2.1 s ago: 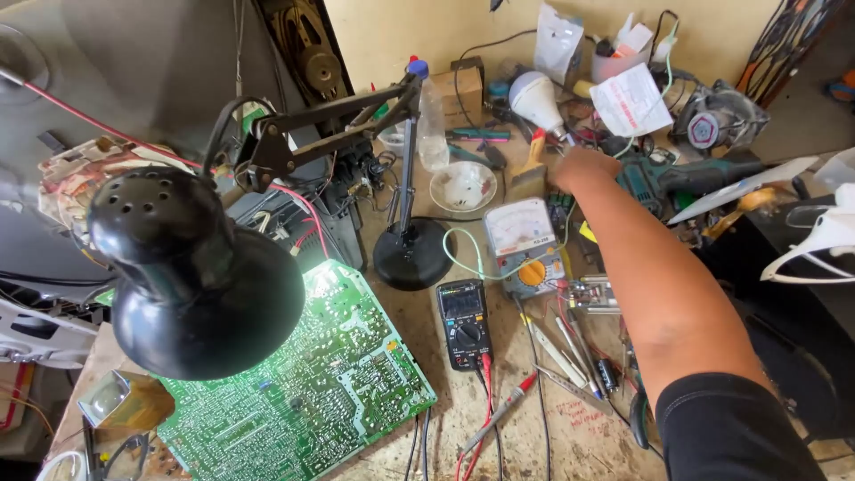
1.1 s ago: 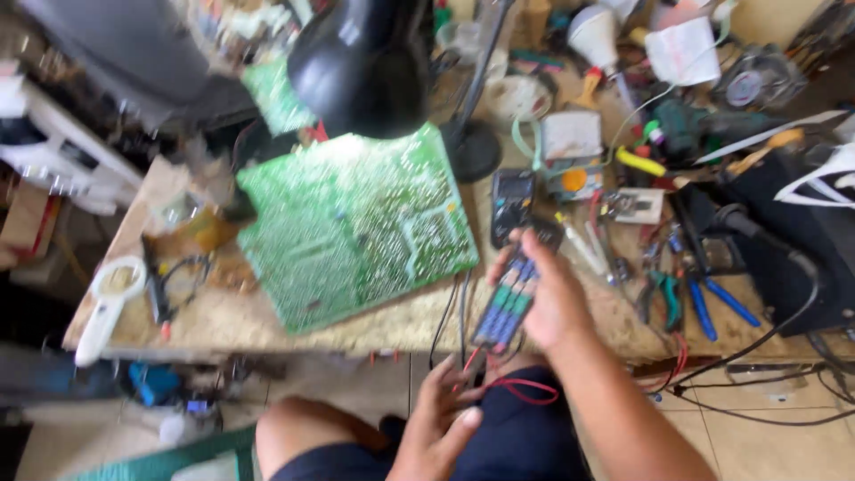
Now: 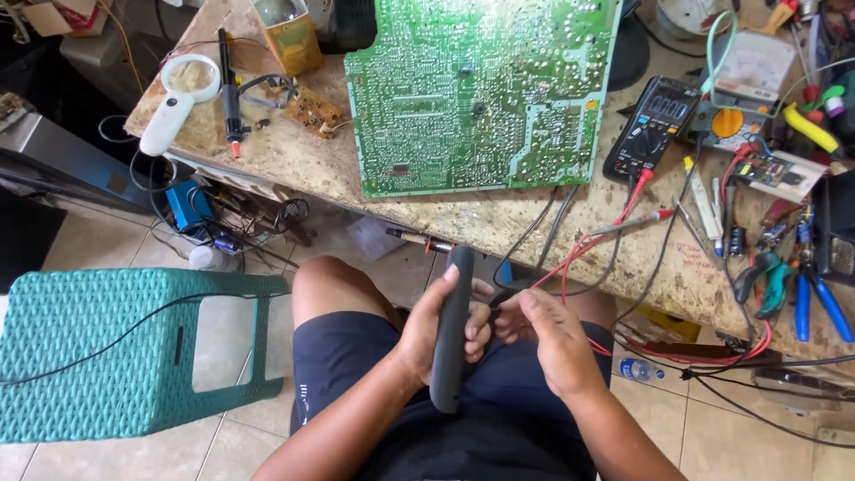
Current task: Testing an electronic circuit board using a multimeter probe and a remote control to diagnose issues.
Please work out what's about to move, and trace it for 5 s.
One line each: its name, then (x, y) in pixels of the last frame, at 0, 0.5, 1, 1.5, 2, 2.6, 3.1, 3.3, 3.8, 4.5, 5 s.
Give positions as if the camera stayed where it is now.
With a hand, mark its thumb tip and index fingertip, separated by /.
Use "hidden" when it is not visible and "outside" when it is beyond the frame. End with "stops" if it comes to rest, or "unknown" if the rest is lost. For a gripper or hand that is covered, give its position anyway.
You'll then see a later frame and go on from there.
black remote control: (452, 329) (464, 330) (510, 337) (524, 314) (517, 302) (502, 320) (502, 322) (503, 320) (508, 328) (511, 338) (511, 339)
left hand: (456, 271)/(481, 295) (494, 315)/(465, 296) (509, 386)/(499, 352) (507, 358)/(512, 343) (493, 340)/(500, 344) (495, 365)/(498, 343) (496, 380)/(498, 341) (496, 377)/(498, 340) (496, 375)/(498, 348) (510, 397)/(508, 347) (510, 397)/(508, 350)
right hand: (526, 301)/(500, 311) (509, 305)/(493, 290) (540, 301)/(525, 292) (560, 277)/(535, 268) (561, 269)/(521, 263) (518, 281)/(506, 274) (513, 295)/(507, 273) (512, 298)/(506, 272) (519, 284)/(507, 271) (516, 305)/(503, 282) (512, 312)/(503, 282)

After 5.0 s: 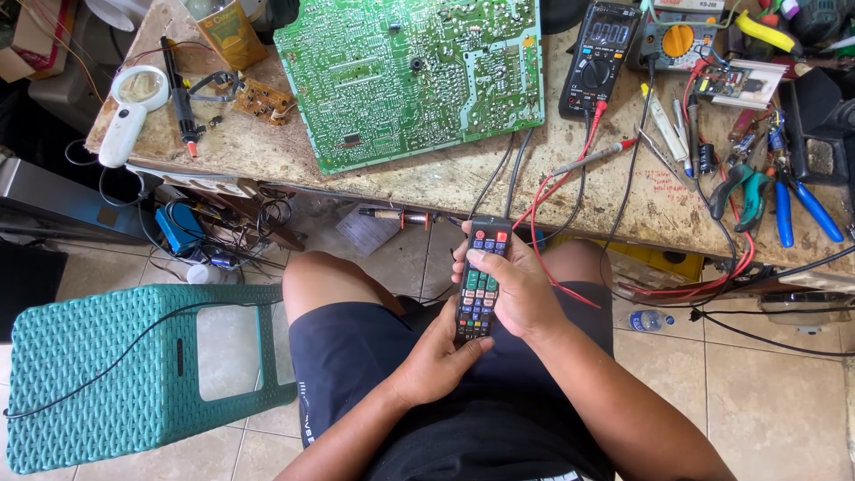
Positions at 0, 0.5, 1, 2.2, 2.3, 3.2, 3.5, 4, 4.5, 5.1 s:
black remote control: (481, 283) (480, 282) (477, 290) hidden hidden hidden hidden hidden hidden (672, 183)
thin audio-video cable: hidden hidden hidden (86, 229) (122, 196) (56, 182) (27, 162) outside outside outside
left hand: (489, 340)/(483, 296) (487, 341)/(482, 300) (490, 346)/(480, 300) (101, 194)/(101, 193) (135, 191)/(135, 179) (56, 200)/(57, 214) outside outside outside outside
right hand: (475, 254)/(464, 229) (473, 276)/(463, 227) (467, 264)/(461, 239) unknown

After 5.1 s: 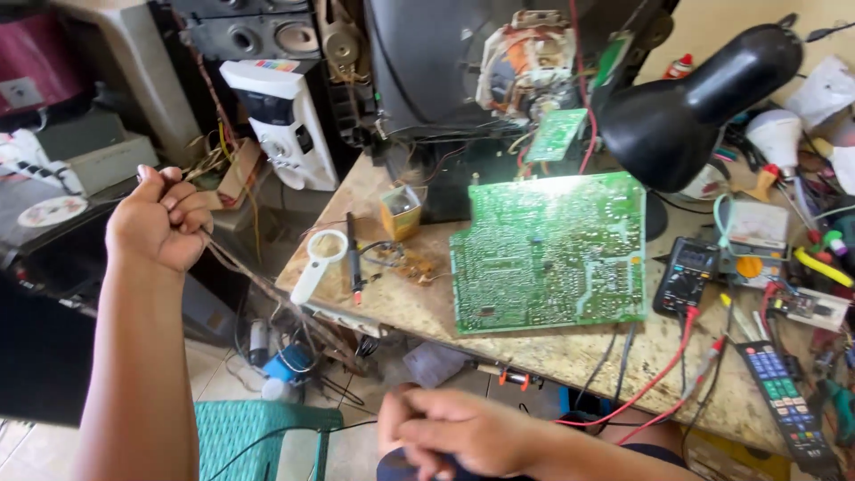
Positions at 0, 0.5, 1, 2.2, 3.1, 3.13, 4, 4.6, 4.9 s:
large green circuit board: (550, 254) (550, 254) (550, 254) (548, 281) (538, 282) stops
thin audio-video cable: (234, 261) (367, 165) (379, 198) (378, 203) (525, 109) (534, 109) (533, 149) (534, 153) (536, 156)
left hand: (150, 161)/(175, 176) (290, 136)/(278, 119) (374, 158)/(373, 172) (406, 217)/(420, 218) (567, 157)/(579, 117) (574, 172)/(588, 124) (576, 182)/(576, 178) (575, 194)/(577, 182) (579, 208)/(581, 192)
right hand: (398, 432)/(395, 446) (425, 208)/(417, 227) (511, 245)/(497, 227) (673, 273)/(682, 261) stops

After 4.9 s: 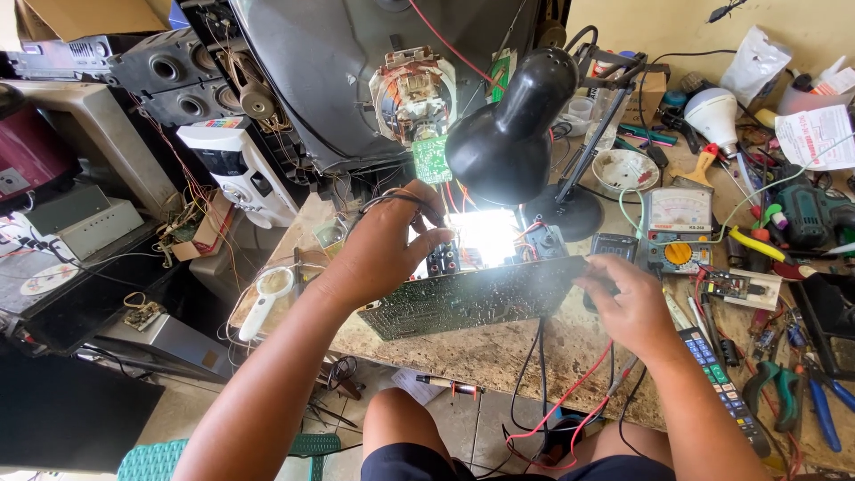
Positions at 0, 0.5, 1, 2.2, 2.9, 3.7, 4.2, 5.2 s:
thin audio-video cable: (393, 195) (396, 198) (395, 203) (410, 191) (385, 189) (403, 211) (410, 221) (410, 197)
left hand: (443, 235)/(442, 221) (449, 243)/(450, 223) (454, 246)/(446, 224) (451, 242)/(441, 234) (430, 224)/(426, 209) (456, 243)/(436, 237) (451, 249)/(442, 234) (426, 216)/(419, 200)

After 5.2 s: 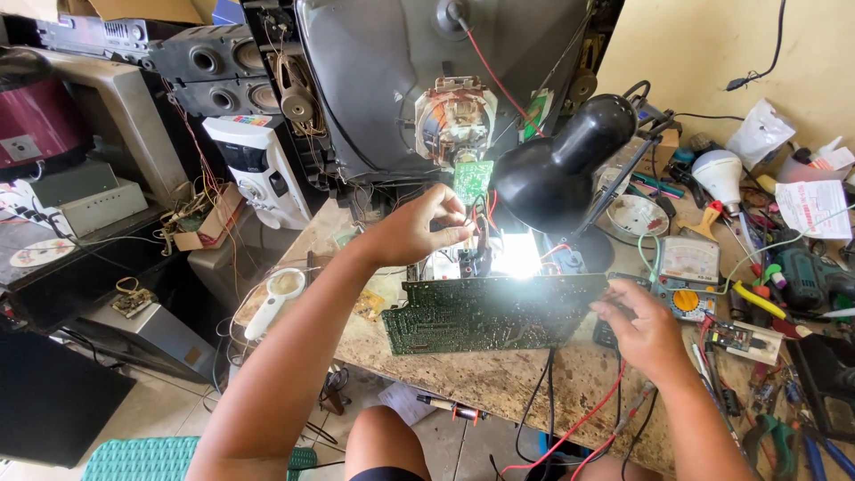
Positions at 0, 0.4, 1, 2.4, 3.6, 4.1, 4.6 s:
large green circuit board: (494, 314) (492, 306) (494, 305) (486, 288) (481, 285) (469, 283) (469, 289)
thin audio-video cable: (448, 214) (412, 221) (410, 252) (395, 213) (412, 199) stops
left hand: (467, 234)/(458, 218) (399, 257)/(391, 258) (392, 309)/(390, 300) (359, 271)/(358, 266) (383, 293)/(384, 291) (374, 287)/(374, 283) (380, 301)/(373, 282)
right hand: (598, 307)/(601, 299) (594, 298)/(595, 285) (594, 307)/(591, 295) (574, 275)/(569, 255) (574, 288)/(570, 271) (563, 285)/(559, 273) (564, 236)/(544, 263)

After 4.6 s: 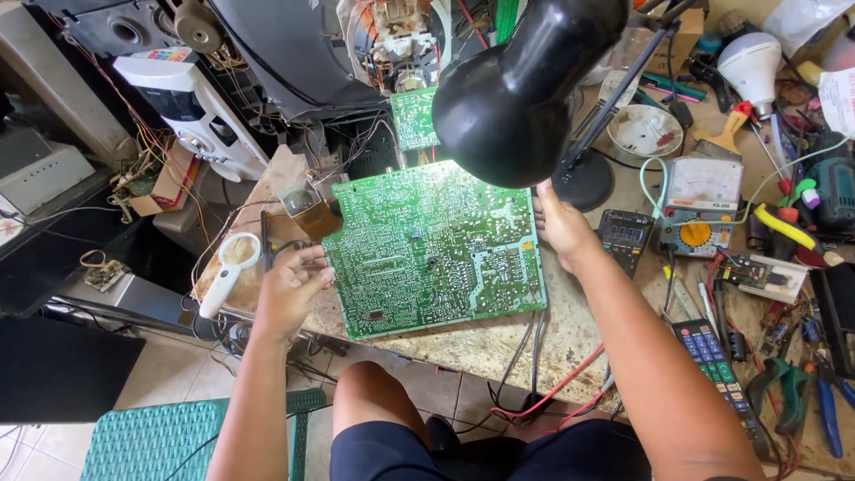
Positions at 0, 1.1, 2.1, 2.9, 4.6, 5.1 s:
black remote control: (721, 383) (721, 383) hidden (700, 380) outside outside
red multimeter probe: (622, 371) (622, 371) (638, 317) (743, 372) hidden (595, 326)
black power cord with plug: (234, 429) (234, 429) (234, 429) (234, 429) (247, 447) (213, 445)
left hand: (332, 275)/(324, 252) (367, 427)/(357, 397) (250, 436)/(245, 427) (464, 430)/(468, 423) outside outside/(23, 479)
right hand: (546, 176)/(525, 208) (674, 404)/(673, 387) (652, 343)/(651, 321) (676, 393)/(717, 386) unknown

